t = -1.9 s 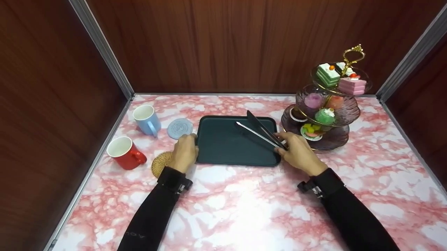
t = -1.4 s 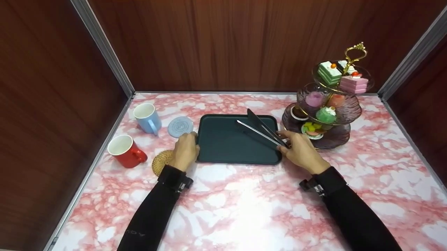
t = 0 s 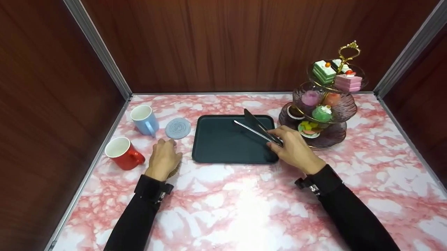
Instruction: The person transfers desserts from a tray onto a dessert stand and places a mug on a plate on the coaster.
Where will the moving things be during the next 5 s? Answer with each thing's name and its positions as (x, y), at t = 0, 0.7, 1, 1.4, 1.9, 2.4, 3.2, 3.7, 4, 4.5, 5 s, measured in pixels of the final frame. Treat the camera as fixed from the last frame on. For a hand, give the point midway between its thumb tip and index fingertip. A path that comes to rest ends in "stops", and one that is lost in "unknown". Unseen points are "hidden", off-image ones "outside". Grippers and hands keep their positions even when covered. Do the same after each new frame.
round woven rattan coaster: (170, 165) (173, 166) (179, 168) (185, 171) (191, 176) (201, 178) (215, 179) (226, 179) (234, 179) (244, 179) (257, 179)
left hand: (182, 147) (180, 153) (184, 156) (188, 159) (192, 164) (199, 167) (212, 168) (223, 169) (230, 170) (240, 171) (253, 173)
right hand: (270, 136) (250, 144) (244, 150) (237, 157) (226, 171) (220, 181) (229, 181) (240, 179) (247, 177) (256, 177) (266, 177)

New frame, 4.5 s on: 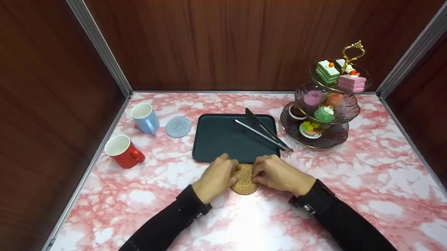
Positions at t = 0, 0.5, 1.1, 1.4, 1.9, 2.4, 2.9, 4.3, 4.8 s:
round woven rattan coaster: (244, 179) (258, 179) (267, 181) (272, 181) (282, 180) (290, 176) (302, 172) (339, 164) (347, 161)
left hand: (241, 171) (254, 174) (259, 175) (259, 173) (255, 169) (247, 165) (234, 160) (185, 133) (167, 128)
right hand: (256, 178) (267, 177) (275, 177) (280, 177) (290, 176) (299, 172) (311, 168) (347, 159) (356, 156)

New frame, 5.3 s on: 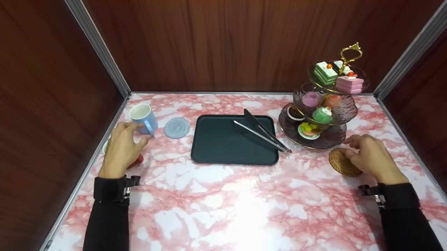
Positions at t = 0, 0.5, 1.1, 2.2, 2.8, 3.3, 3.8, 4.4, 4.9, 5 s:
red mug with white interior: (131, 160) (131, 160) (127, 153) (142, 150) (161, 149) (173, 147) (188, 146) (207, 147) (223, 149) (224, 149)
left hand: (150, 130) (144, 135) (136, 144) (145, 141) (163, 138) (179, 135) (197, 135) (214, 136) (228, 140) (229, 141)
right hand: (348, 145) (339, 139) (325, 140) (305, 140) (293, 141) (279, 142) (261, 146) (244, 153) (236, 158) (236, 159)

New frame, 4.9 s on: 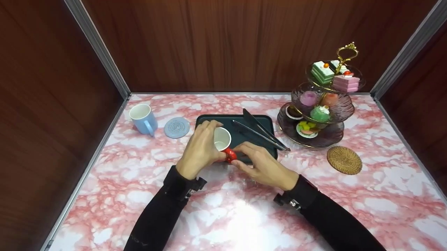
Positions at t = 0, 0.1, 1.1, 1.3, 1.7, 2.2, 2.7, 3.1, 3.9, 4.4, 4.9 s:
red mug with white interior: (223, 144) (224, 144) (228, 146) (229, 145) (230, 144) (233, 145) (241, 144) (250, 143) (271, 140) (285, 139) (299, 140)
left hand: (227, 139) (228, 139) (233, 141) (235, 141) (237, 139) (240, 139) (238, 139) (233, 140) (215, 141) (203, 141) (196, 138)
right hand: (236, 157) (236, 158) (241, 159) (243, 158) (245, 157) (251, 156) (259, 154) (268, 153) (289, 151) (304, 150) (317, 153)

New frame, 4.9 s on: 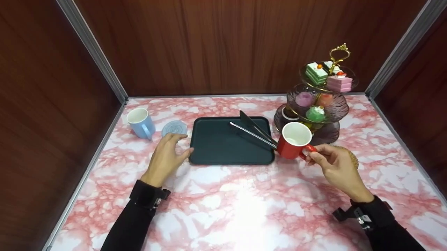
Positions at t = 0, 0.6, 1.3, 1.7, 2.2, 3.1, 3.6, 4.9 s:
red mug with white interior: (295, 140) (315, 143) (334, 145) (341, 145) (348, 146) stops
left hand: (193, 141) (186, 138) (177, 138) (173, 140) (169, 139) (174, 138) (180, 138) (179, 143)
right hand: (313, 153) (334, 154) (355, 157) (363, 157) (369, 158) (367, 158) (369, 148) (347, 144)

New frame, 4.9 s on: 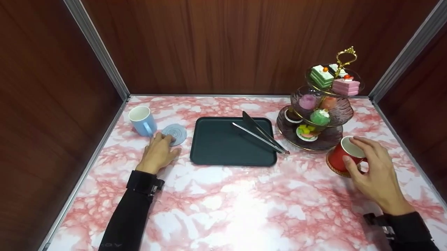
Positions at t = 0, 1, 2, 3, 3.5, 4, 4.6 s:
round light blue coaster: (174, 135) (174, 144) (176, 159) (188, 177) (203, 181) (219, 181) (234, 182)
left hand: (181, 142) (176, 148) (177, 152) (190, 169) (204, 173) (218, 172) (232, 173)
right hand: (351, 148) (308, 151) (278, 160) (267, 166) (264, 169) (259, 174) (249, 182)

